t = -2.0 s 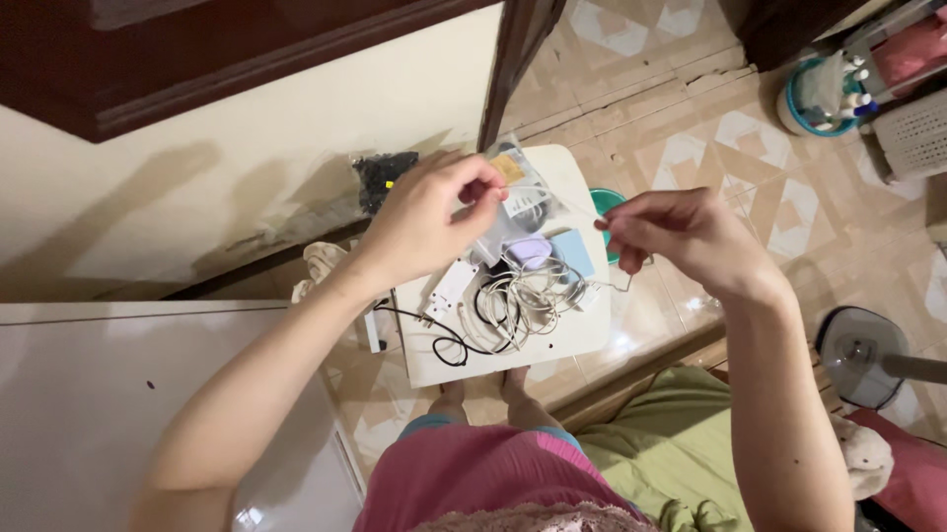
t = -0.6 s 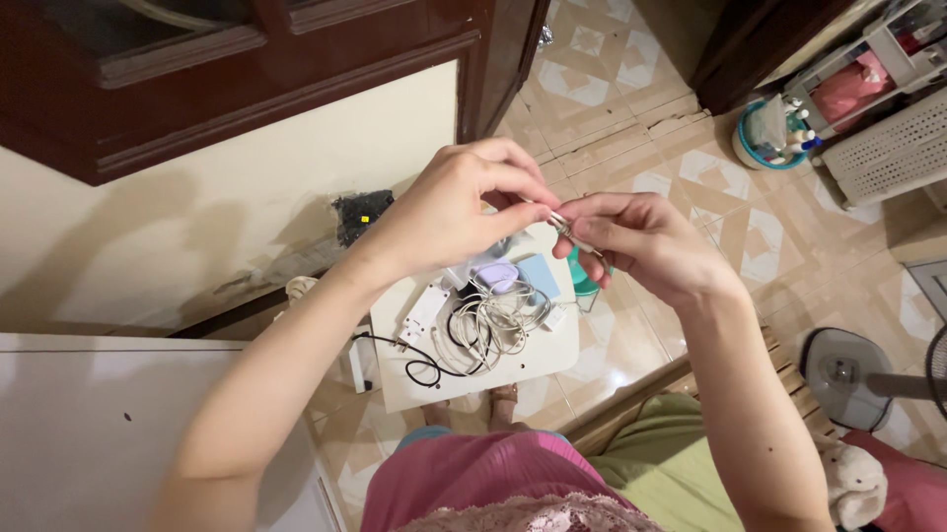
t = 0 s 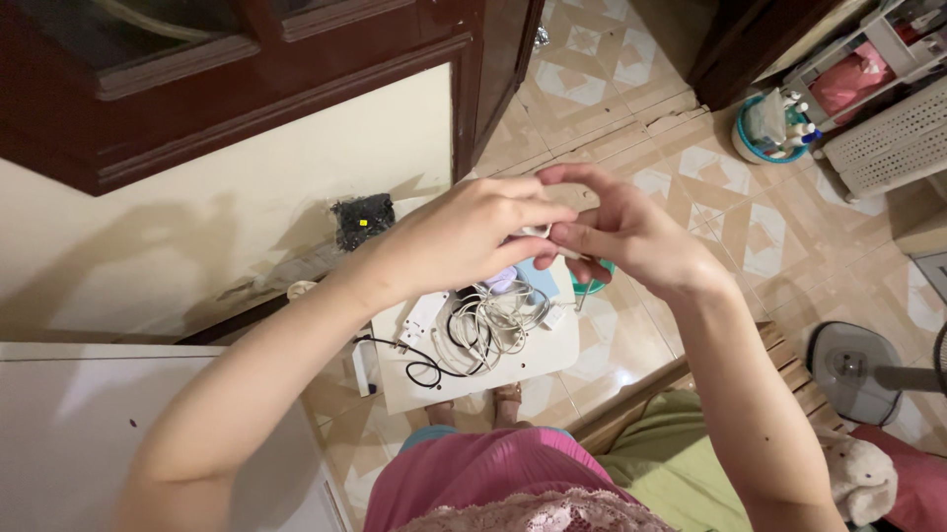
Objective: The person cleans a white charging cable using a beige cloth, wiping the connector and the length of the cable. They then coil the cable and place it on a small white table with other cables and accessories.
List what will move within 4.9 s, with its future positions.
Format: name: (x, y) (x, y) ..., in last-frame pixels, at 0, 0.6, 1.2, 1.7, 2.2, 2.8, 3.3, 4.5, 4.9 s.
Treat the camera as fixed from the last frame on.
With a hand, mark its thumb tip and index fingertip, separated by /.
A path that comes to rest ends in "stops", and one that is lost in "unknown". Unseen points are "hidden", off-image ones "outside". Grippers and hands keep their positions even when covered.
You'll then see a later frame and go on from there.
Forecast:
white charging cable: (550, 236) (561, 238) (545, 167) (529, 191) (460, 182) (519, 216) (520, 208) (503, 183) (485, 156)
left hand: (550, 253)/(572, 221) (507, 244)/(519, 232) (518, 191)/(544, 183) (521, 185)/(542, 204) (421, 129)/(454, 131) (500, 192)/(507, 210) (515, 196)/(534, 215) (528, 182)/(534, 184) (484, 150)/(511, 173)
right hand: (560, 229)/(543, 180) (560, 225)/(532, 191) (564, 198)/(571, 187) (546, 220)/(559, 207) (570, 255)/(558, 262) (580, 178)/(574, 175) (564, 157)/(563, 153) (541, 189)/(529, 173) (539, 218)/(529, 187)

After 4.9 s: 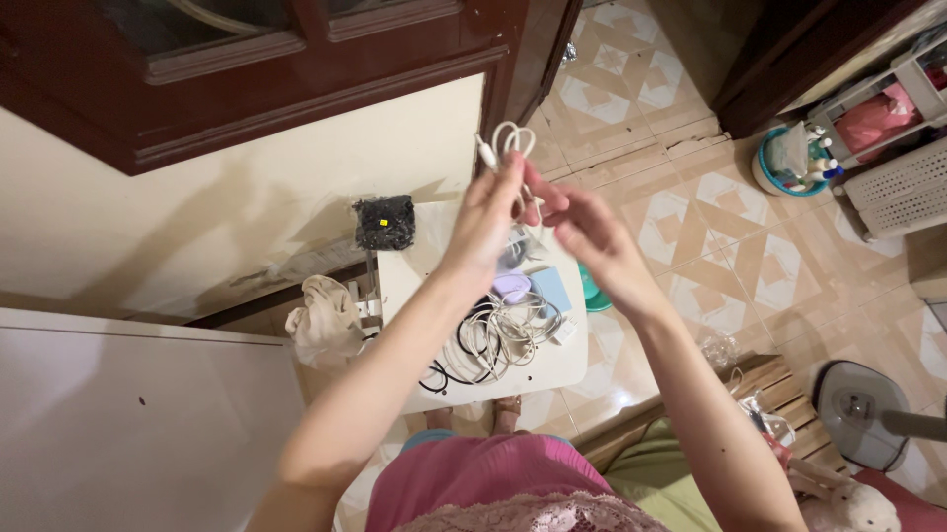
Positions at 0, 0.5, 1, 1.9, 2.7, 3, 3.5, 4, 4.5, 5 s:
white charging cable: (512, 166) (492, 164) (537, 216) (557, 215) (515, 217) (509, 227) (514, 231) (462, 246) (396, 245) (379, 179)
left hand: (511, 159)/(536, 184) (496, 154)/(509, 186) (544, 220)/(554, 244) (562, 232)/(559, 228) (504, 197)/(525, 221) (504, 204)/(523, 225) (519, 235)/(541, 247) (464, 244)/(484, 244) (404, 242)/(406, 242) (329, 198)/(317, 197)
right hand: (561, 228)/(553, 197) (561, 265)/(551, 257) (570, 212)/(577, 198) (585, 196)/(589, 176) (564, 228)/(546, 229) (542, 242)/(531, 237) (529, 268)/(518, 249) (465, 278)/(469, 273) (402, 261)/(410, 274) (369, 187)/(370, 207)

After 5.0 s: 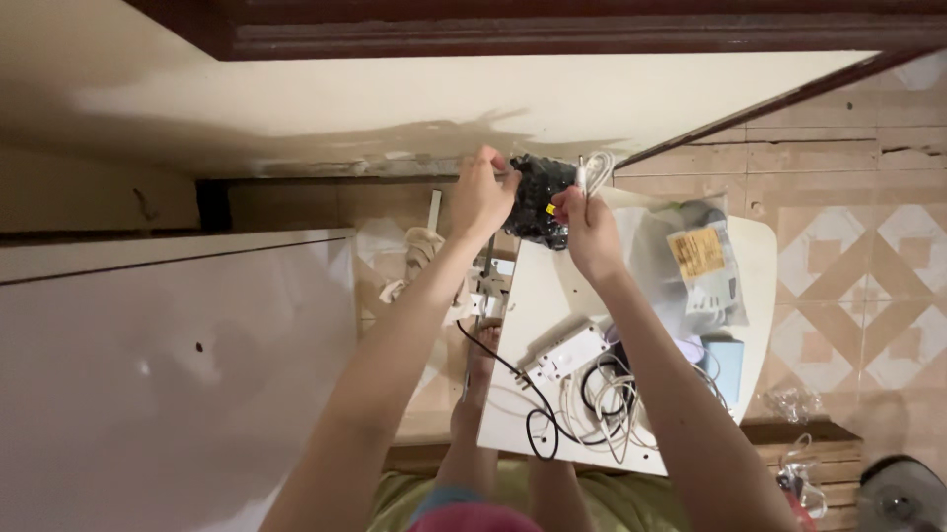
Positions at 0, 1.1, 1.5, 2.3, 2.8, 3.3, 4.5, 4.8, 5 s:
white charging cable: (592, 180) (574, 208) (588, 200) (788, 353) outside outside outside outside outside
black elastic band: hidden (509, 180) (513, 190) (742, 350) (862, 472) (938, 517) outside outside outside
left hand: (514, 172)/(500, 165) (509, 185)/(505, 183) (514, 201)/(515, 188) (741, 366)/(754, 354) (805, 442)/(794, 425) (886, 453)/(885, 445) outside outside outside
right hand: (575, 189)/(560, 207) (560, 219)/(566, 235) (572, 211)/(568, 236) (747, 361)/(720, 377) (936, 526)/(900, 531) outside outside outside outside

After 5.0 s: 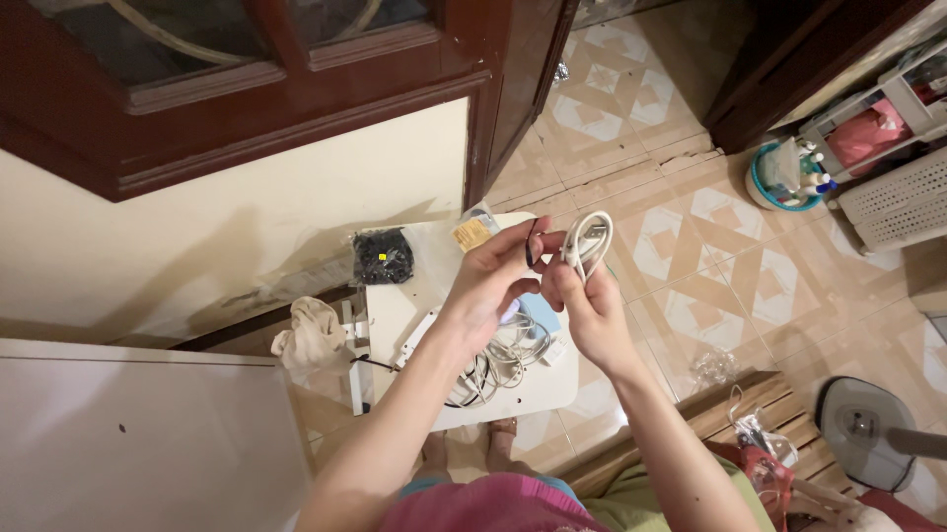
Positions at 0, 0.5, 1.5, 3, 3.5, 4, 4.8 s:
white charging cable: (584, 248) (571, 261) (555, 253) (563, 232) (517, 282) (517, 272) (516, 300)
black elastic band: (531, 245) (516, 246) (561, 268) (529, 273) (493, 257) (502, 260) (524, 302)
left hand: (534, 244)/(544, 223) (476, 218)/(510, 227) (522, 324)/(540, 313) (491, 312)/(499, 293) (488, 244)/(492, 238) (509, 270)/(508, 236) (512, 319)/(516, 297)
right hand: (563, 261)/(546, 244) (561, 283)/(549, 275) (558, 285)/(549, 286) (567, 246)/(574, 273) (522, 298)/(511, 314) (528, 276)/(537, 309) (534, 326)/(511, 301)

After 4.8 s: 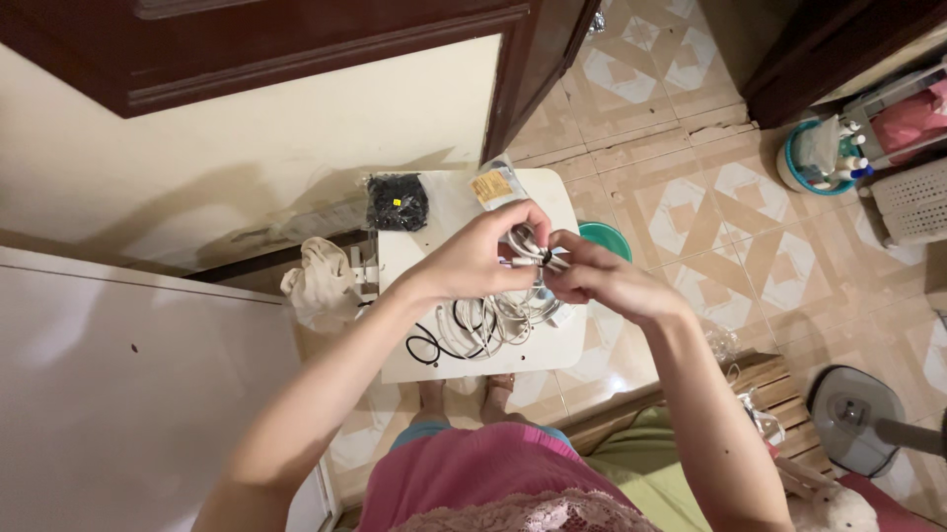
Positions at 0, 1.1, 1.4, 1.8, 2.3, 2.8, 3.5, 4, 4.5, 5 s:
white charging cable: (539, 254) (456, 266) (411, 269) (409, 249) (461, 234) (474, 201) hidden hidden hidden hidden
left hand: (533, 274)/(540, 250) (454, 252)/(468, 240) (413, 252)/(423, 257) (412, 243)/(418, 244) (462, 231)/(465, 229) (477, 218)/(469, 218) (506, 223)/(521, 224) (481, 225)/(495, 228) (479, 199)/(472, 192) (422, 274)/(425, 265)
right hand: (554, 283)/(531, 256) (471, 264)/(458, 273) (447, 247)/(455, 254) (445, 236)/(451, 218) (477, 218)/(483, 219) (503, 192)/(509, 194) (477, 210)/(476, 205) stops

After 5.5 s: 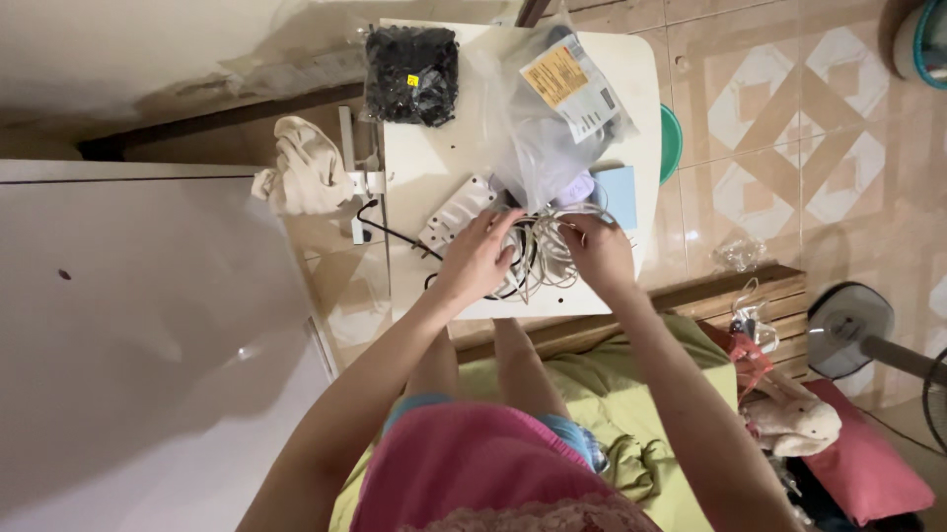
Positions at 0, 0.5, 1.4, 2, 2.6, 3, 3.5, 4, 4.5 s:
tangled white USB cable: (540, 251) (569, 239) (505, 160) (498, 131) (553, 147) (595, 181) (584, 130) (568, 138) (528, 203)
left hand: (510, 246)/(515, 212) (534, 235)/(539, 211) (489, 180)/(489, 163) (475, 117)/(462, 104) (586, 85)/(583, 98) (637, 153)/(638, 141) (558, 140)/(614, 72) (434, 92)/(456, 79) (447, 160)/(467, 137)
right hand: (562, 231)/(562, 220) (644, 235)/(637, 230) (734, 212)/(728, 198) (920, 216)/(886, 211) (867, 247)/(848, 242) (734, 199)/(785, 145) (738, 147)/(710, 151) (874, 166)/(845, 184) (763, 207)/(738, 212)

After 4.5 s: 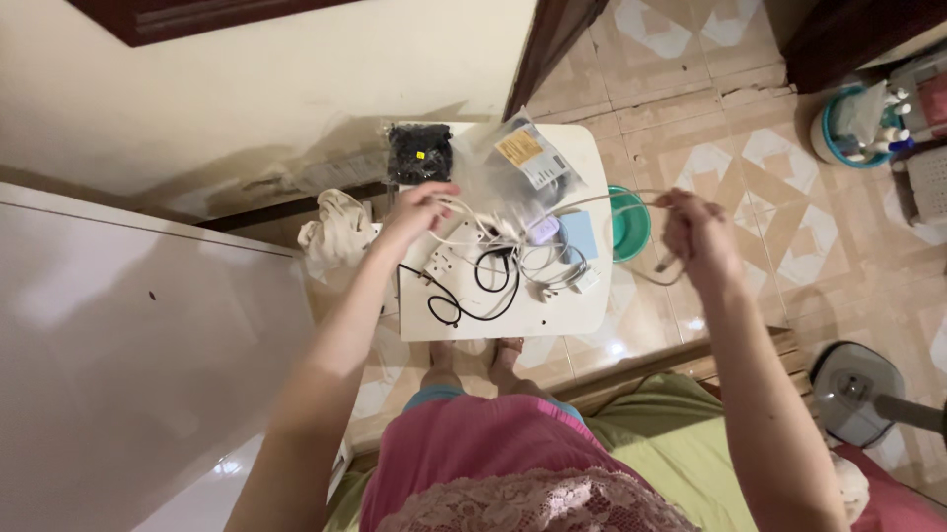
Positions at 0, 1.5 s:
tangled white USB cable: (506, 231) (500, 249)
left hand: (441, 208)/(455, 191) (456, 228)/(472, 236)
right hand: (678, 200)/(662, 207) (579, 241)/(570, 246)

